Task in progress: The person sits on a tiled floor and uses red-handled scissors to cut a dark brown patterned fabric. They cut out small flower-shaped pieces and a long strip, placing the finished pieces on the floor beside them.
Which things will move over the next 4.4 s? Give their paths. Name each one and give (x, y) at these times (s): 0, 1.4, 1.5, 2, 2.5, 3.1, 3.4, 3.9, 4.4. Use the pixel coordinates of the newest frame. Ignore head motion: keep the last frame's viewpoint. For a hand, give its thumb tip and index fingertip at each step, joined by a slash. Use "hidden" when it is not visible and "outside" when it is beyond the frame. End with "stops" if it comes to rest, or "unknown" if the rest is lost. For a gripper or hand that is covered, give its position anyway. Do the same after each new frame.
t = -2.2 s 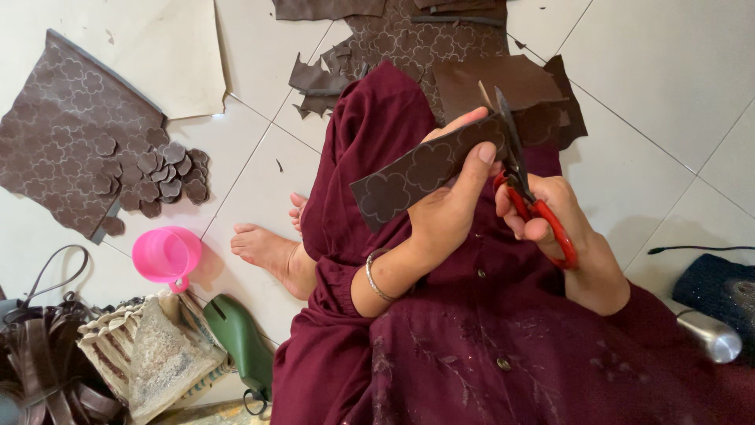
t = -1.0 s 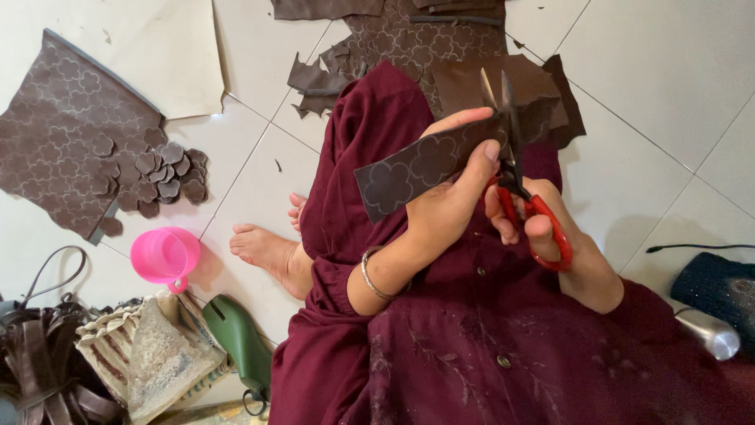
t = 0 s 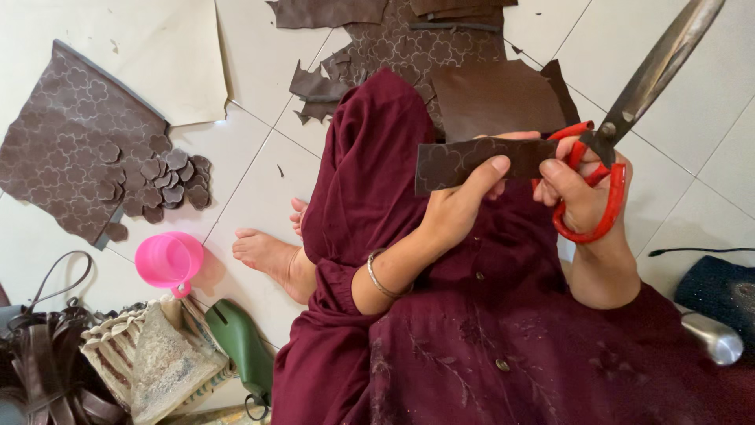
red-handled scissors: (605, 139) (509, 187) (511, 189) (513, 190) (511, 192) (509, 192) (509, 193) (508, 194) (515, 191)
brown flower-patterned fabric strip: (484, 162) (472, 143) (474, 144) (469, 148) (466, 152) (463, 155) (462, 156) (459, 157) (453, 154)
left hand: (500, 158)/(525, 137) (484, 147)/(480, 123) (487, 149)/(479, 117) (487, 153)/(477, 120) (486, 157)/(478, 127) (488, 157)/(474, 127) (488, 157)/(476, 126) (485, 158)/(474, 127) (482, 153)/(474, 126)
right hand: (555, 163)/(552, 161) (515, 235)/(471, 183) (521, 237)/(488, 185) (542, 233)/(495, 197) (540, 236)/(496, 209) (542, 238)/(488, 226) (536, 240)/(486, 224) (535, 242)/(492, 227) (545, 231)/(505, 227)

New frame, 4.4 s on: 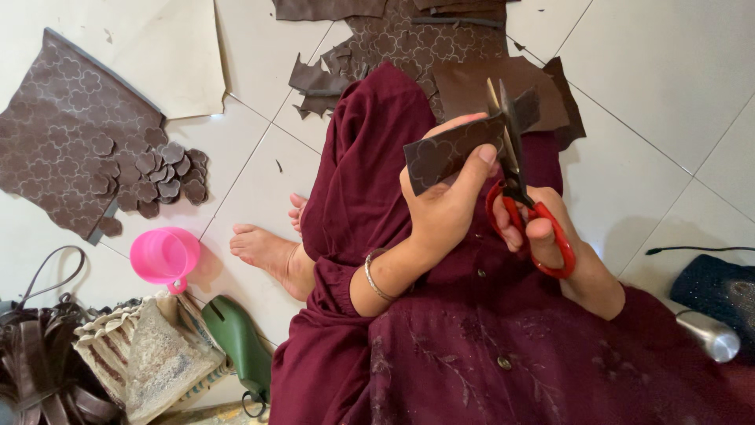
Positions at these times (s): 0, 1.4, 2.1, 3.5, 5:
brown flower-patterned fabric strip: (457, 150) (482, 123) (499, 128) (491, 141) (478, 145)
left hand: (486, 150)/(478, 122) (474, 136)/(484, 126) (499, 151)/(486, 127) stops
right hand: (548, 229)/(506, 225) (509, 227)/(480, 176) (530, 235)/(488, 198) (544, 237)/(504, 222) (538, 228)/(510, 226)

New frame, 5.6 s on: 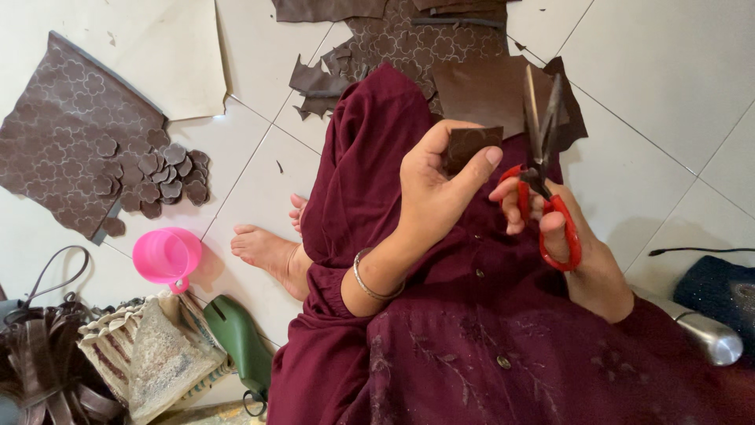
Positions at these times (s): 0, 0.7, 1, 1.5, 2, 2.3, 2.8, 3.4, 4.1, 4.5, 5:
red-handled scissors: (539, 177) (526, 194) (527, 194) (529, 197) (526, 196) (523, 194) (539, 181) (522, 196) (524, 200) (529, 200) (533, 200)
brown flower-patterned fabric strip: (473, 144) (483, 153) (480, 154) (475, 157) (472, 156) (476, 153) (475, 146) (477, 160) stops
left hand: (495, 153)/(486, 145) (505, 167)/(500, 167) (501, 169)/(495, 165) (499, 171)/(483, 172) (496, 169)/(481, 170) (501, 167)/(482, 173) (486, 164)/(484, 153) (488, 173)/(490, 170) (501, 175)/(499, 174) (497, 179)/(496, 173) (498, 175)/(492, 180)
right hand: (556, 226)/(499, 201) (547, 243)/(501, 206) (550, 242)/(512, 215) (554, 254)/(515, 217) (545, 244)/(525, 226) (538, 240)/(521, 226) (547, 238)/(504, 183) (532, 248)/(488, 195) (541, 249)/(497, 211) (549, 250)/(518, 220) (556, 256)/(510, 212)

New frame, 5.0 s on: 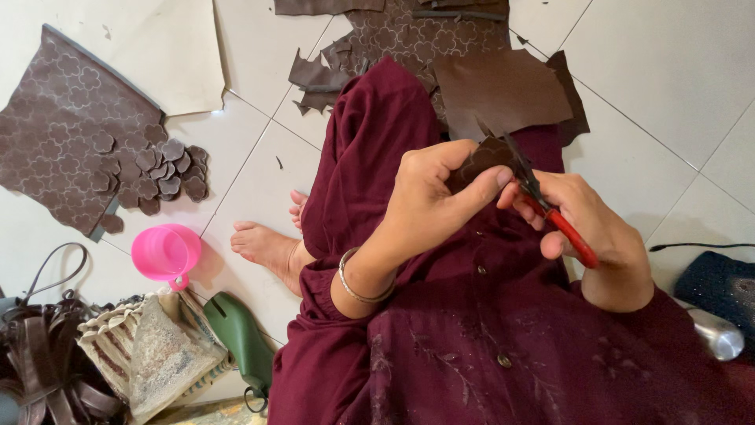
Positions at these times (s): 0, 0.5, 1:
right hand: (560, 253)/(512, 208) (557, 245)/(513, 226) (564, 237)/(511, 214)

